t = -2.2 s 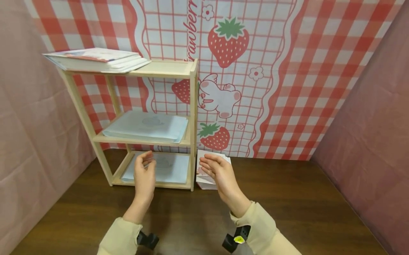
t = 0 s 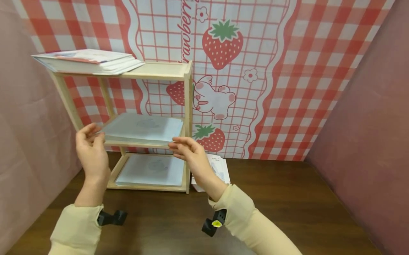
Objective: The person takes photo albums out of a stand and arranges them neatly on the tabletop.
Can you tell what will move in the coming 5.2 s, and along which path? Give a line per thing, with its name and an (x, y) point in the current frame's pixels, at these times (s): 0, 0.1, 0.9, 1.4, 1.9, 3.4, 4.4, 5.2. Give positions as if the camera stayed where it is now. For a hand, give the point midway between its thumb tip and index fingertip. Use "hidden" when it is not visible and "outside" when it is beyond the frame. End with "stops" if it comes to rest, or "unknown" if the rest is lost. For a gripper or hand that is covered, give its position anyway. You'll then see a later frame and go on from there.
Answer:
left hand: (106, 128) (103, 126) (86, 111) (79, 102) (69, 91) (47, 61) unknown
right hand: (180, 141) (180, 140) (174, 130) (166, 119) (157, 106) (137, 83) (129, 74) (132, 77)

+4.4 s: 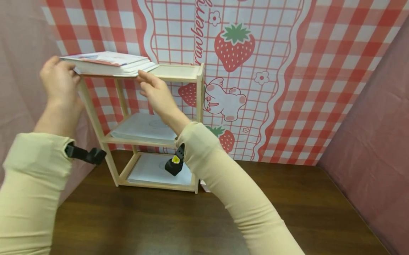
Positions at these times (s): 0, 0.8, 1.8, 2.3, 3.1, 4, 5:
stack of white photo albums with a blue tent cover: (107, 63) (108, 64) (109, 65) (110, 66) (109, 67) (113, 71) (114, 77)
right hand: (145, 76) (148, 79) (150, 82) (149, 86) (153, 92) (157, 96) (163, 101)

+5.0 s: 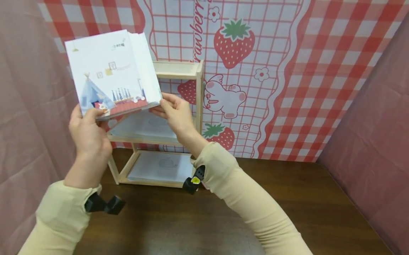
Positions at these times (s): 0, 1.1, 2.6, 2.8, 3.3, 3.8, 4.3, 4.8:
stack of white photo albums with a blue tent cover: (113, 74) (121, 77) (148, 85) (153, 86) (165, 90) (176, 91) (187, 98) (193, 102)
left hand: (104, 102) (112, 109) (134, 112) (139, 113) (147, 115) (157, 116) (167, 122) (175, 127)
right hand: (162, 98) (173, 108) (196, 117) (199, 118) (205, 123) (213, 126) (220, 131) (224, 134)

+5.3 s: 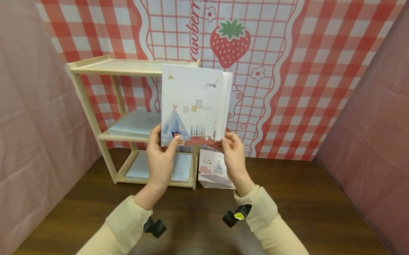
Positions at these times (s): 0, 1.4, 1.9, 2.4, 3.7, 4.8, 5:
stack of white photo albums with a blue tent cover: (196, 106) (213, 122) (216, 129) (222, 134) (229, 140) (235, 148) (237, 149)
left hand: (177, 129) (191, 141) (195, 147) (199, 152) (207, 155) (216, 159) (218, 160)
right hand: (225, 136) (236, 150) (239, 156) (243, 161) (251, 167) (263, 171) (265, 171)

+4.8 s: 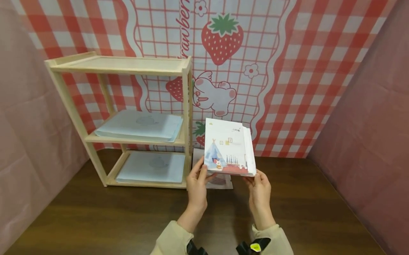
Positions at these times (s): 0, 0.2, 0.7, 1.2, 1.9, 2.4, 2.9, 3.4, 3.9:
stack of white photo albums with a blue tent cover: (229, 147) (231, 149) (236, 152) (240, 156) (243, 163) (244, 168) stops
left hand: (209, 159) (212, 160) (217, 161) (221, 165) (226, 171) (226, 175) (227, 175) (229, 178) (228, 179)
right hand: (257, 170) (259, 171) (265, 172) (268, 175) (272, 180) (273, 183) (272, 185) stops

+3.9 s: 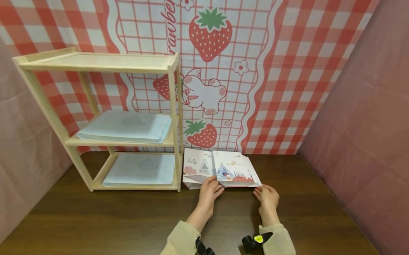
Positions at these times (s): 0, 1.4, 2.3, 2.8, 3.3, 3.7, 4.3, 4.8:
left hand: (220, 178) (225, 180) (223, 174) (217, 169) (210, 166) (203, 163) (188, 158) (172, 155)
right hand: (265, 185) (263, 186) (264, 175) (261, 171) (256, 169) (249, 170) (239, 172) (229, 170)

